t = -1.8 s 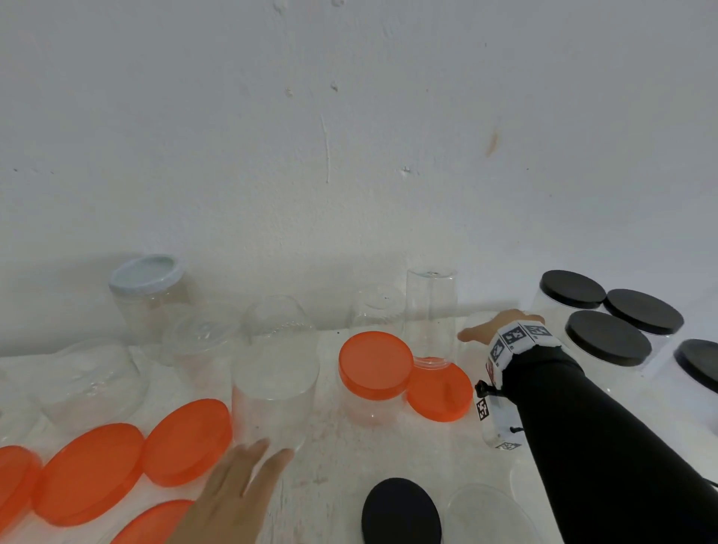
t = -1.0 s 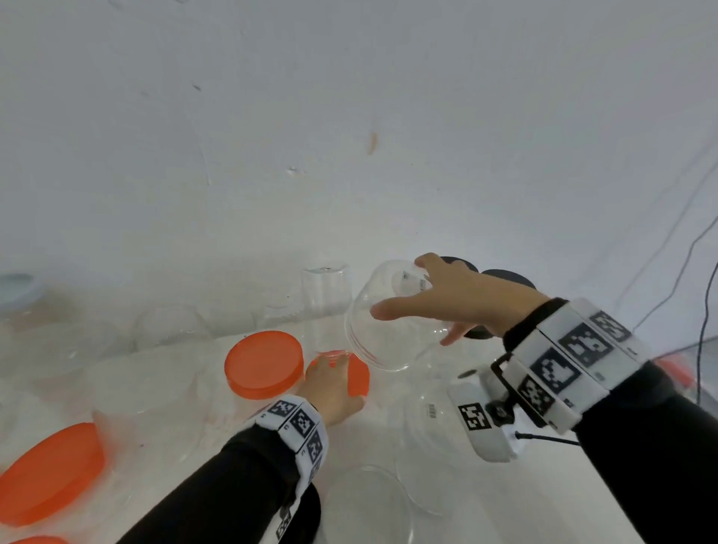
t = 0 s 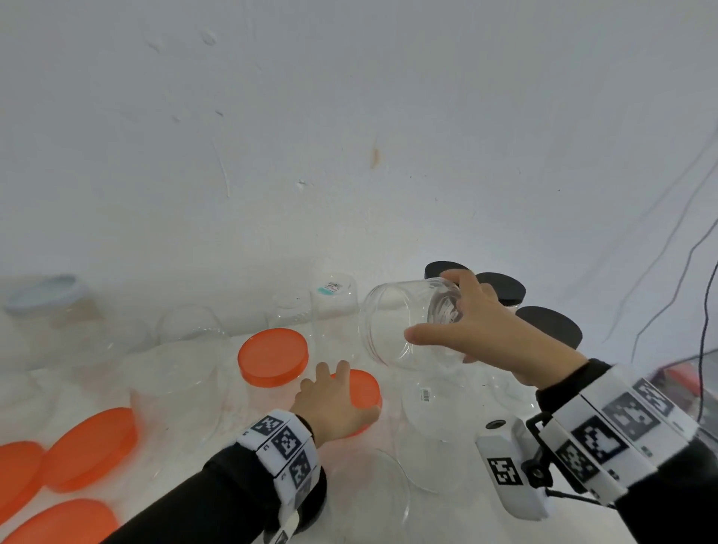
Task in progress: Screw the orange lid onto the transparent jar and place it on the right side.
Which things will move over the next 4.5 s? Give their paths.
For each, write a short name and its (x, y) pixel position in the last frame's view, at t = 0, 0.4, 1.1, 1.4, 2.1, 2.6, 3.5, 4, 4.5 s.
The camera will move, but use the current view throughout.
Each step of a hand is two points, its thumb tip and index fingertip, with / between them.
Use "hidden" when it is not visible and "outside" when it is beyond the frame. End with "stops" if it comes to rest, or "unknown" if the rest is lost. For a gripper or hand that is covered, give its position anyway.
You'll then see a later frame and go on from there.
wide transparent jar: (413, 324) (362, 348) (202, 485) (166, 511) outside outside outside outside outside
orange lid: (351, 399) (295, 411) (77, 473) (61, 489) (151, 517) (159, 517) (148, 539) (155, 535) outside
left hand: (378, 407)/(346, 367) (319, 423)/(282, 369) (78, 454)/(88, 436) (41, 486)/(64, 437) outside/(141, 449) outside/(147, 443) outside/(137, 489) outside/(137, 494) outside/(144, 501)
right hand: (401, 333)/(432, 278) (357, 361)/(395, 314) outside/(249, 436) outside/(212, 455) outside/(192, 481) outside/(193, 477) outside/(88, 499) outside/(138, 483) outside/(106, 495)

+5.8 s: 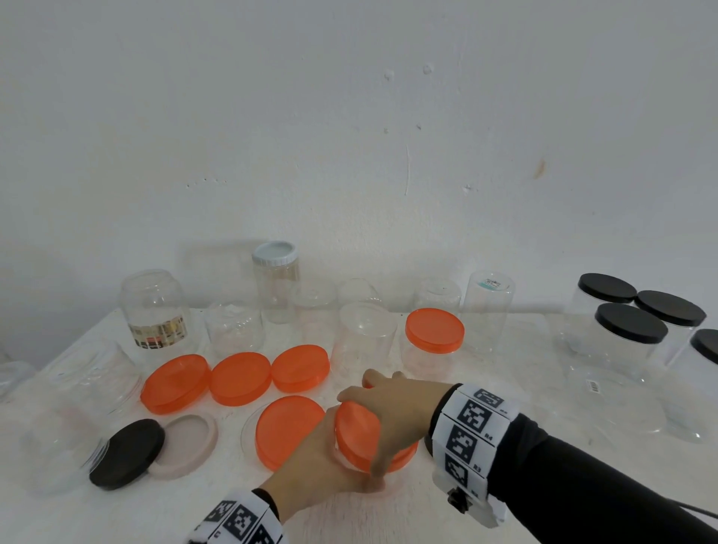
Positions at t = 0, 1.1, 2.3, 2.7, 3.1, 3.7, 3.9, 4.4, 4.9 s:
right hand: (372, 481)/(335, 396) (352, 457)/(344, 396) (370, 479)/(339, 403) (350, 467)/(358, 392) (350, 461)/(356, 395) (352, 461)/(358, 390) (370, 471)/(337, 395) (370, 472)/(336, 393) (381, 476)/(334, 400)

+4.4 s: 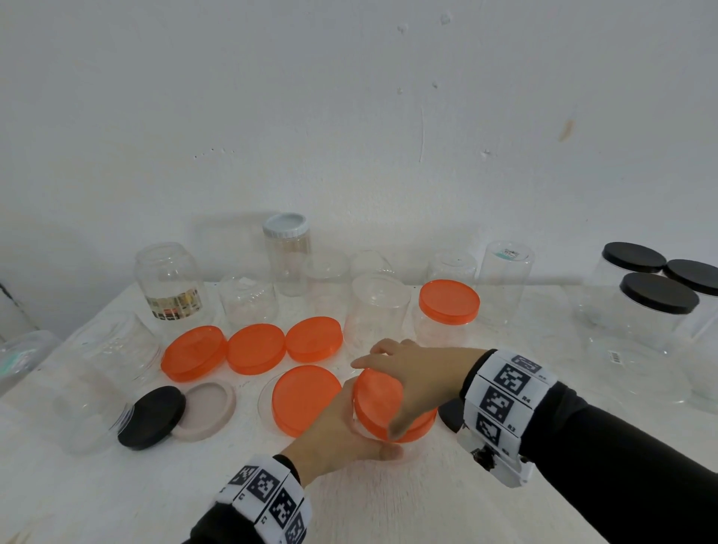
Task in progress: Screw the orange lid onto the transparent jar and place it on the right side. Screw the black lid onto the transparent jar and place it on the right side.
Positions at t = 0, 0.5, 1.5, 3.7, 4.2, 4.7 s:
wide transparent jar: (390, 434) (391, 434) (389, 434) hidden (545, 343) (545, 343)
orange lid: (395, 404) (394, 406) (393, 405) hidden (553, 314) (553, 314)

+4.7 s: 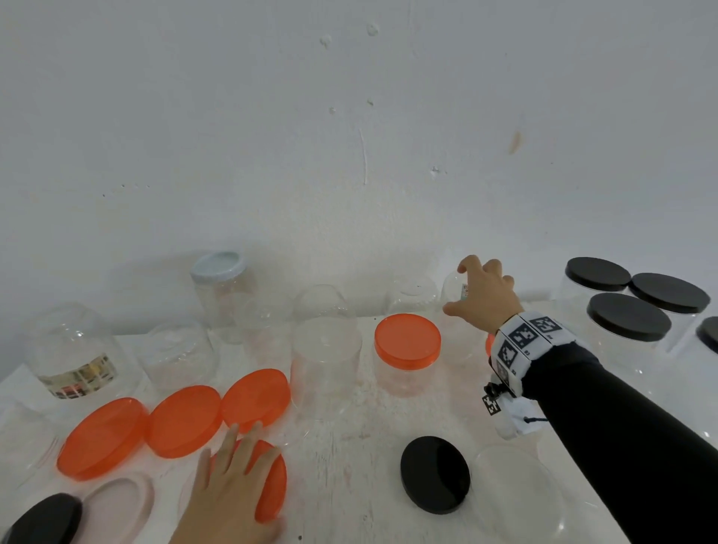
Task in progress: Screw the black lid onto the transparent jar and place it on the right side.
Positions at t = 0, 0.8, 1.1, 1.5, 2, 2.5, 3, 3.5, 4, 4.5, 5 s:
tall narrow transparent jar: (472, 317) (489, 341) (463, 373) (399, 435) (349, 438) (375, 466) (374, 478) (373, 479) (367, 483) (364, 486) (364, 489)
black lid: (435, 474) (422, 470) (366, 445) (295, 401) (292, 391) (329, 401) (375, 413) (372, 420) (366, 422) (362, 429) (365, 429)

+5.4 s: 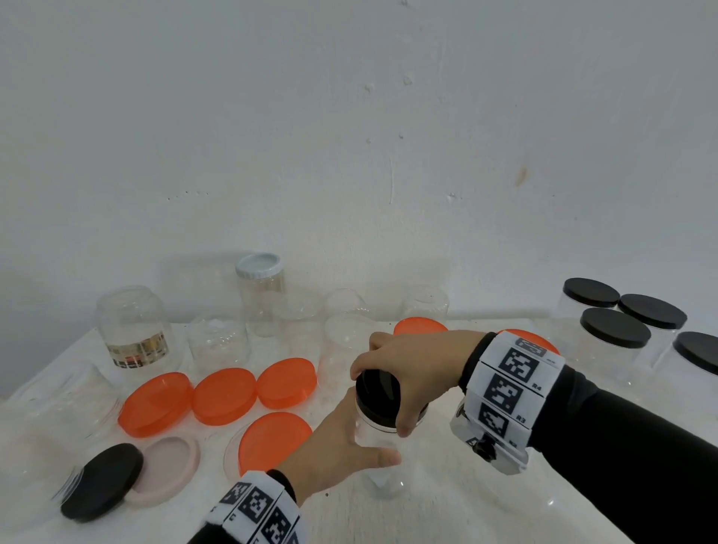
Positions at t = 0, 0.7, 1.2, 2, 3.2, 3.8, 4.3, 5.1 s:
right hand: (397, 430)/(353, 376) (357, 425)/(374, 377) (370, 429)/(375, 375) (362, 423)/(377, 377) (375, 431)/(360, 371) (371, 431)/(358, 373) (380, 432)/(351, 374) (355, 418)/(349, 374)

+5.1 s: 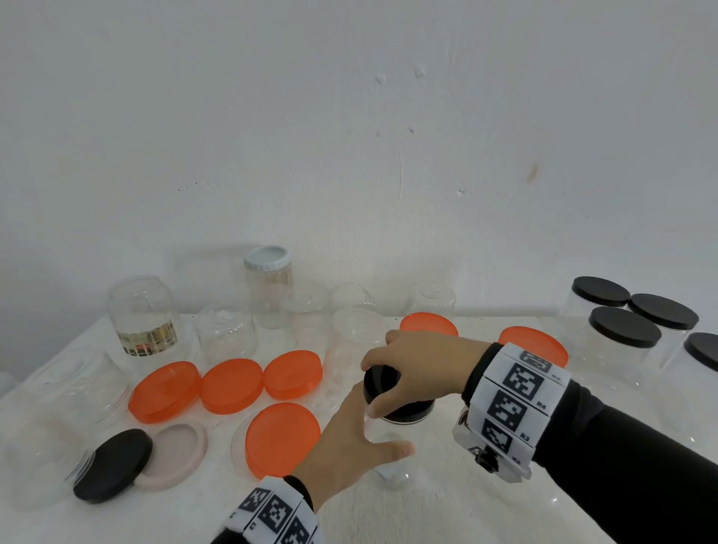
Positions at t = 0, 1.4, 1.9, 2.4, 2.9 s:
right hand: (361, 409)/(356, 366) (378, 419)/(353, 367) (365, 411)/(371, 370) (376, 416)/(357, 368) (378, 419)/(349, 375)

